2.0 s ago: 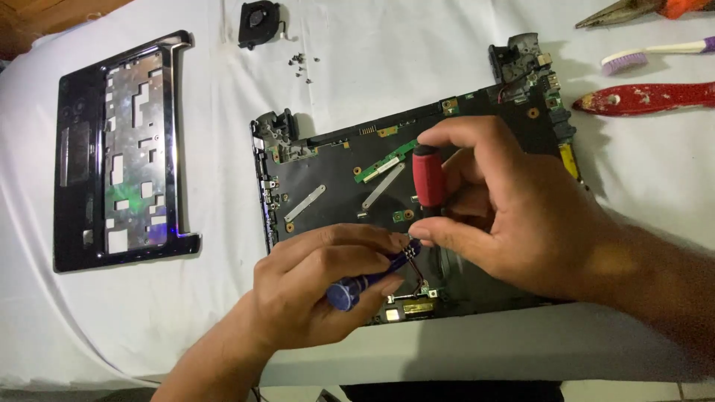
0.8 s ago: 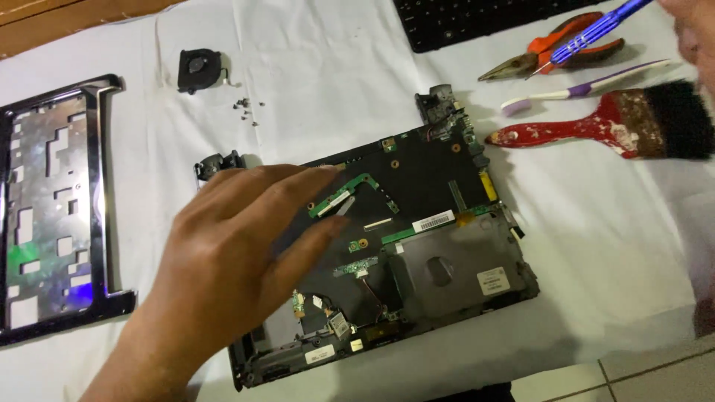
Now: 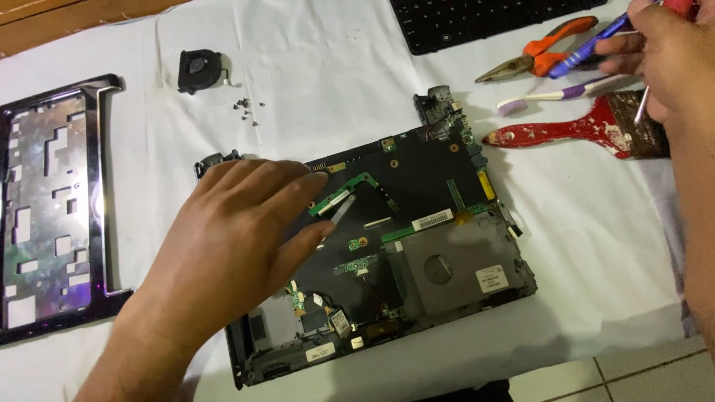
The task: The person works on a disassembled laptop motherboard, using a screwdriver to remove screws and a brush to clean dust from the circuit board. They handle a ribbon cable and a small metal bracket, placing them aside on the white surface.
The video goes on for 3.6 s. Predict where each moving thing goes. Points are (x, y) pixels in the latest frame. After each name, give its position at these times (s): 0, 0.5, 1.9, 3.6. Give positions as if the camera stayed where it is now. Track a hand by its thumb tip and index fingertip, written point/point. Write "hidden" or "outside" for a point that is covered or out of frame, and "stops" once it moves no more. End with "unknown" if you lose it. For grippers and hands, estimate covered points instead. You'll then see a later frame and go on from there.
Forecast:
blue precision screwdriver: (583, 53) (568, 79) (549, 85) (549, 85)
red-handled screwdriver: (675, 11) (642, 43) (567, 113) (537, 141)
black laptop keyboard: (486, 19) (486, 19) (486, 19) (394, 20)
left hand: (331, 229)/(325, 180) (321, 242)/(315, 177) (319, 244)/(317, 179) (247, 178)/(230, 143)
right hand: (637, 3)/outside (606, 40)/(628, 54) (562, 124)/(534, 113) outside

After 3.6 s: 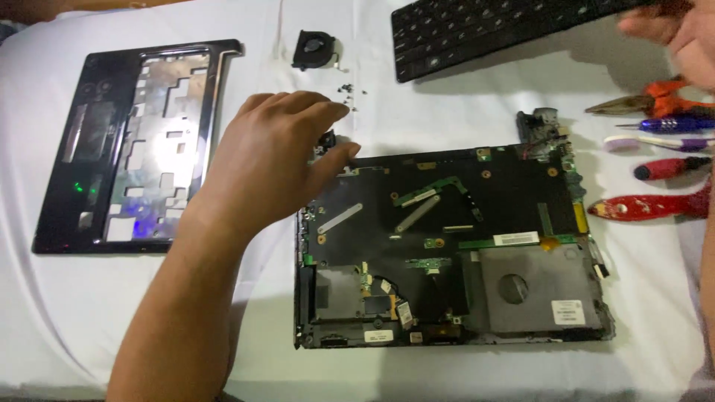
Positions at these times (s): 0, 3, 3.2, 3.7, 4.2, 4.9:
black laptop keyboard: (514, 28) (451, 86) stops
left hand: (354, 146)/(344, 111) (364, 230)/(343, 225) (376, 285)/(370, 280) (403, 294)/(392, 297) (383, 263)/(369, 268) (363, 260)/(348, 275)
right hand: outside (497, 175)/(497, 122) (489, 278)/(468, 250) (451, 305)/(451, 296) (426, 274)/(424, 261) (431, 264)/(428, 258)

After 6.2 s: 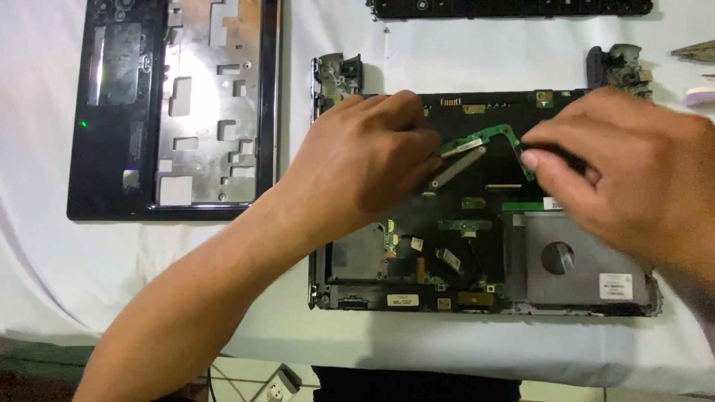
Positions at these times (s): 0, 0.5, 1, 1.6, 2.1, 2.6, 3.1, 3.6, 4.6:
green L-shaped circuit board: (492, 133) (490, 134) (494, 161) (505, 165) (555, 164) (550, 206) (677, 299) (701, 326) outside
left hand: (441, 155)/(413, 162) (434, 145)/(435, 143) (437, 126)/(439, 134) (443, 134)/(444, 140) (464, 187)/(468, 182) (482, 206)/(511, 172) (510, 251)/(526, 240) (618, 306)/(568, 334) (657, 296)/(643, 321)
right hand: (528, 147)/(525, 138) (519, 162)/(530, 143) (552, 148)/(537, 132) (548, 162)/(549, 154) (574, 199)/(562, 186) (573, 236)/(534, 196) (673, 341)/(667, 307) (666, 343)/(662, 317) outside/(707, 384)

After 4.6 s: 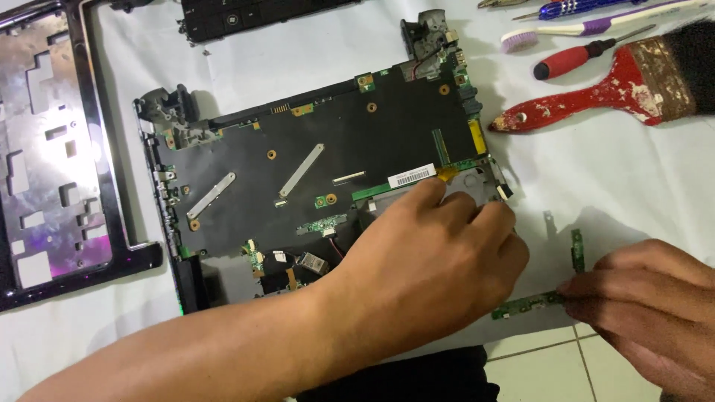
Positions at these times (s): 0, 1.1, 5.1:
red paintbrush with black bristles: (620, 89) (620, 89) (510, 232)
green L-shaped circuit board: (553, 297) (519, 225) (403, 245)
left hand: (484, 237)/(477, 264) (468, 236)/(422, 255) (359, 193)/(394, 172)
right hand: (597, 329)/(558, 304) (551, 245)/(544, 230) (616, 284)/(623, 262)

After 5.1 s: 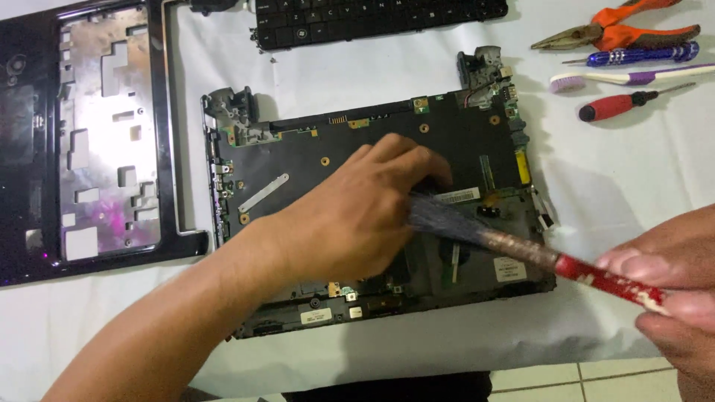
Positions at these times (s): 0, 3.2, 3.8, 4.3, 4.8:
red paintbrush with black bristles: (547, 259) hidden hidden (670, 156) (670, 156)
green L-shaped circuit board: (452, 259) (459, 188) (462, 195) (483, 242) (483, 248)
left hand: (416, 206)/(447, 189) (435, 220)/(454, 173) (440, 218)/(459, 183) (468, 253)/(463, 238) (466, 249)/(473, 240)

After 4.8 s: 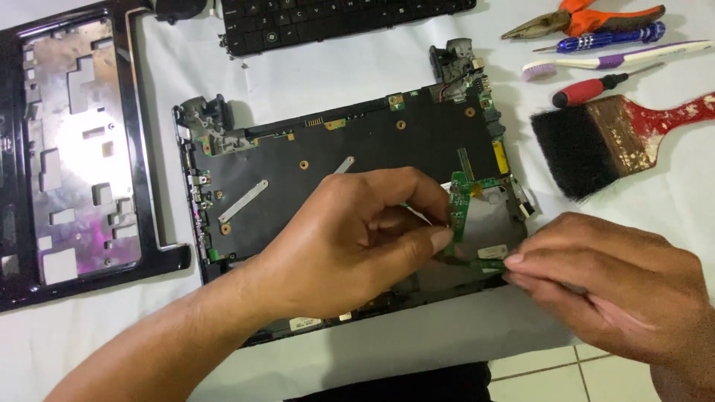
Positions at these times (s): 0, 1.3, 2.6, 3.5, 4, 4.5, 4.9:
green L-shaped circuit board: (458, 234) (580, 271) (548, 261) (542, 255) (534, 252) (535, 246) (533, 245)
left hand: (440, 237)/(447, 227) (447, 271)/(438, 257) (488, 269)/(470, 295) (477, 261)/(469, 283) (476, 261)/(469, 283) (479, 258)/(474, 280) (475, 274)/(469, 289)
right hand: (512, 277)/(513, 260) (629, 274)/(637, 247) (542, 222)/(537, 207) (532, 210)/(524, 198) (524, 209)/(525, 188) (538, 280)/(528, 215) (543, 270)/(523, 217)

